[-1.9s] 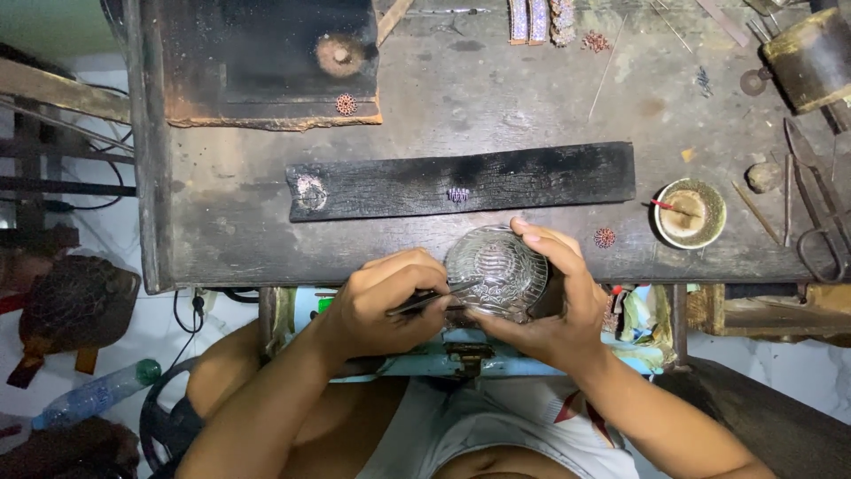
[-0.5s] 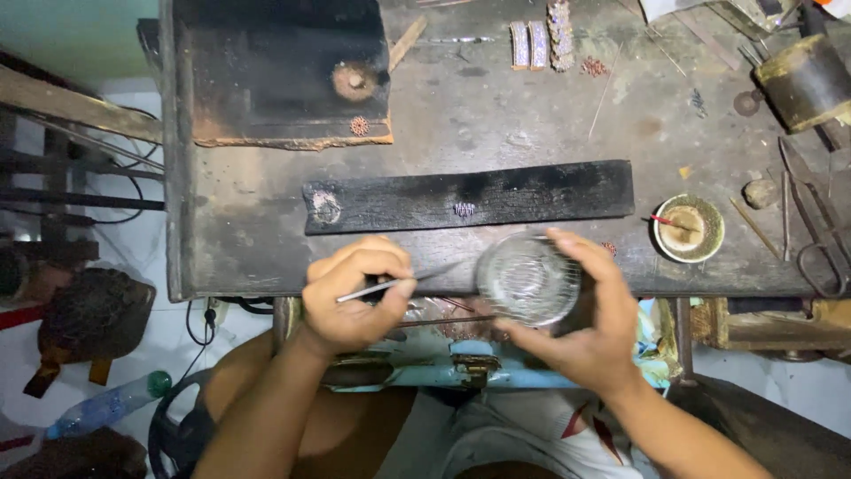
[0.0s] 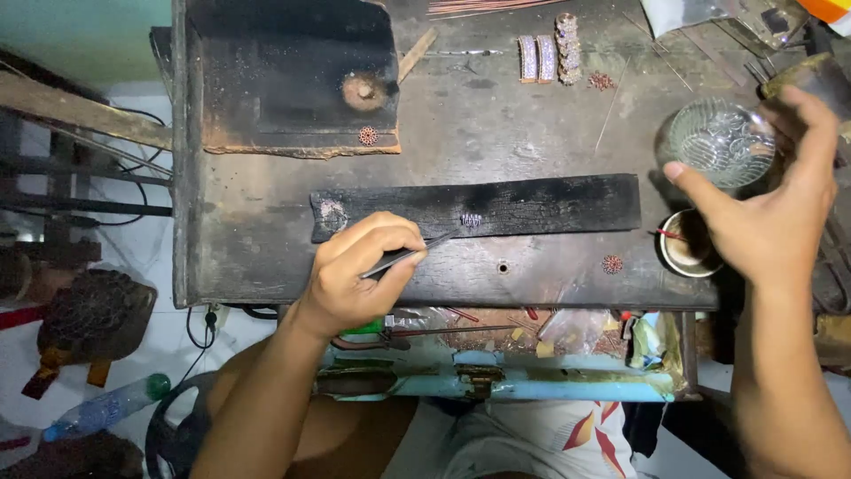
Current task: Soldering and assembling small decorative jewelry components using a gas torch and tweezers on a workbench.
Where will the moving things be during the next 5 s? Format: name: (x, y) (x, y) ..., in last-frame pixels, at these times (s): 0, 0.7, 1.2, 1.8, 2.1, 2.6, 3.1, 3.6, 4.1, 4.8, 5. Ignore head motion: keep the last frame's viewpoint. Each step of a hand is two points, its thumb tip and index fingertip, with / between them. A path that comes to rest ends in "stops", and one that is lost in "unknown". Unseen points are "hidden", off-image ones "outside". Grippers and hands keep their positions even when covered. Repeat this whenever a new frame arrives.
metal tweezers: (410, 253) (415, 255) (422, 253) (422, 254) (421, 254) (422, 253) (418, 273) (414, 282) stops
gas torch with bent nozzle: hidden hidden hidden hidden hidden hidden hidden hidden hidden (227, 438) (277, 417)
left hand: (416, 256)/(417, 245) (417, 260)/(422, 246) (425, 259)/(425, 247) (425, 258)/(426, 246) (425, 258)/(425, 246) (422, 259)/(424, 245) (424, 273)/(423, 267) (267, 262)/(270, 287) (55, 213)/(57, 202) (288, 447)/(280, 428) (344, 430)/(346, 411)
right hand: (677, 170)/(787, 93) (454, 353)/(454, 283) (436, 351)/(435, 272) (435, 351)/(434, 270) (436, 352)/(436, 271) (436, 351)/(436, 270) (433, 349)/(430, 311) (435, 366)/(452, 375) (480, 440)/(493, 446) outside/(348, 458) (398, 444)/(397, 447)

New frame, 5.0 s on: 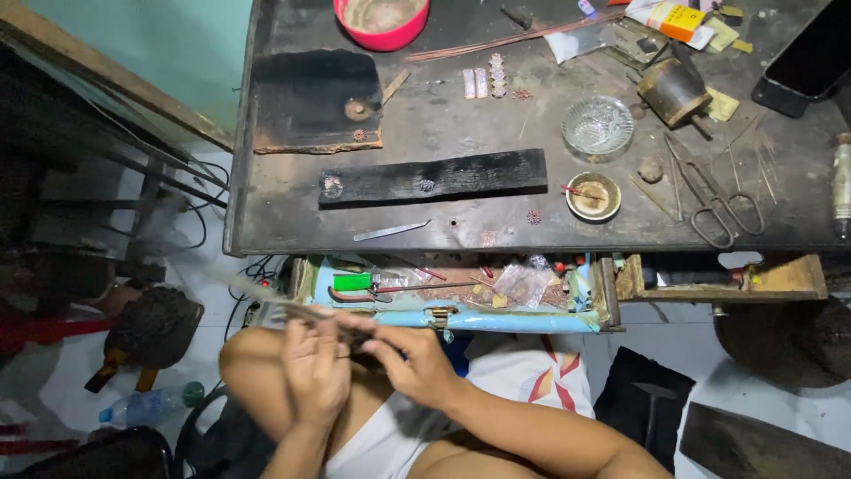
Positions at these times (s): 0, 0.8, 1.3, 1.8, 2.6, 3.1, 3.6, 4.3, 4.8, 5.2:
metal tweezers: (391, 230) (391, 230) (391, 230) (391, 230) (391, 230) (391, 230) (391, 230) (474, 247) (489, 199) (486, 200)
gas torch with bent nozzle: (290, 307) (474, 290) (469, 293) (455, 298) (425, 285) (394, 288) (399, 278) (412, 285) stops
green lighter: (355, 282) (371, 292) (435, 255) (440, 261) (381, 272) stops
left hand: (336, 327)/(339, 315) (361, 296)/(365, 284) (423, 241)/(449, 248) (425, 240)/(443, 263) (402, 329)/(401, 300) (393, 335)/(381, 311) (401, 322)/(397, 306) (410, 329)/(398, 315) stops
right hand: (375, 344)/(375, 349) (464, 352)/(485, 295) (456, 366)/(470, 316) (444, 369)/(455, 313) (419, 362)/(425, 303) (393, 283)/(389, 232) (383, 270)/(383, 224) (472, 272)/(482, 244) (499, 208)/(498, 201) (495, 208)/(495, 201)

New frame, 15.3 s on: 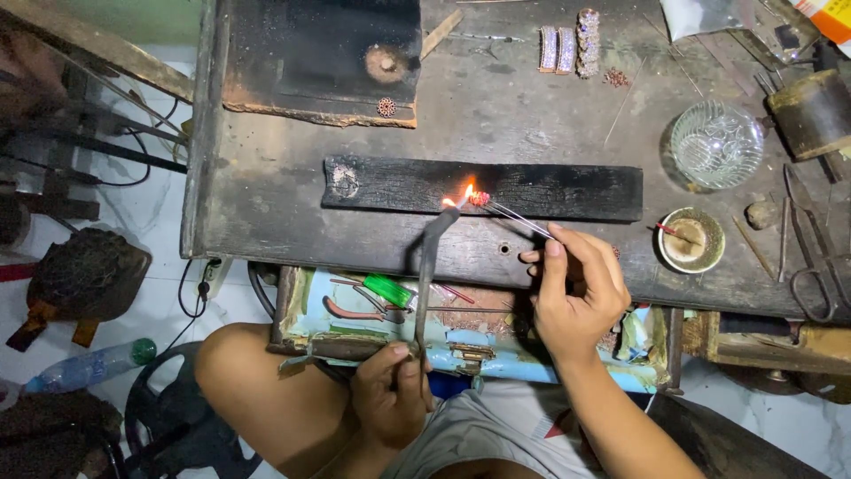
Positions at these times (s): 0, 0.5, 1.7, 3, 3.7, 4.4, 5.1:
metal tweezers: (532, 226) (532, 227) (531, 227) (532, 225) (529, 233) (545, 245) (536, 265)
gas torch with bent nozzle: (423, 298) (432, 297) (434, 298) (427, 295) (433, 298) (147, 336) hidden
left hand: (411, 363)/(409, 356) (416, 364)/(419, 356) (420, 360)/(409, 346) (414, 361)/(412, 353) (415, 360)/(423, 361) (157, 366)/(159, 343) (181, 149)/(184, 139)
right hand: (552, 243)/(552, 232) (552, 244)/(551, 232) (551, 242)/(550, 231) (553, 243)/(552, 231) (554, 250)/(554, 238) (554, 255)/(554, 244) (544, 272)/(552, 281)

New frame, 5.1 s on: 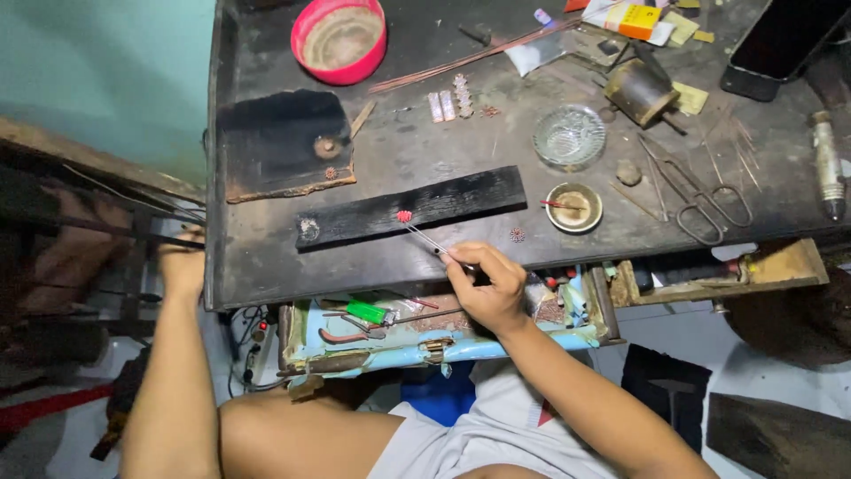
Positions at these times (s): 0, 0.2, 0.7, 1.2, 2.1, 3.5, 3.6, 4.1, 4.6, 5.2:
metal tweezers: (437, 249) (439, 246) (394, 258) (345, 215) (354, 214) (358, 217) stops
left hand: (204, 239)/(206, 232) (203, 261)/(200, 251) (402, 273)/(417, 270) (337, 225)/(334, 211) (346, 222)/(347, 211) (342, 224)/(345, 216) stops
right hand: (447, 254)/(450, 257) (447, 259)/(454, 263) (408, 298)/(408, 287) (366, 381)/(380, 379) (377, 385)/(378, 383) (381, 386)/(378, 381) (380, 385)/(379, 381) stops

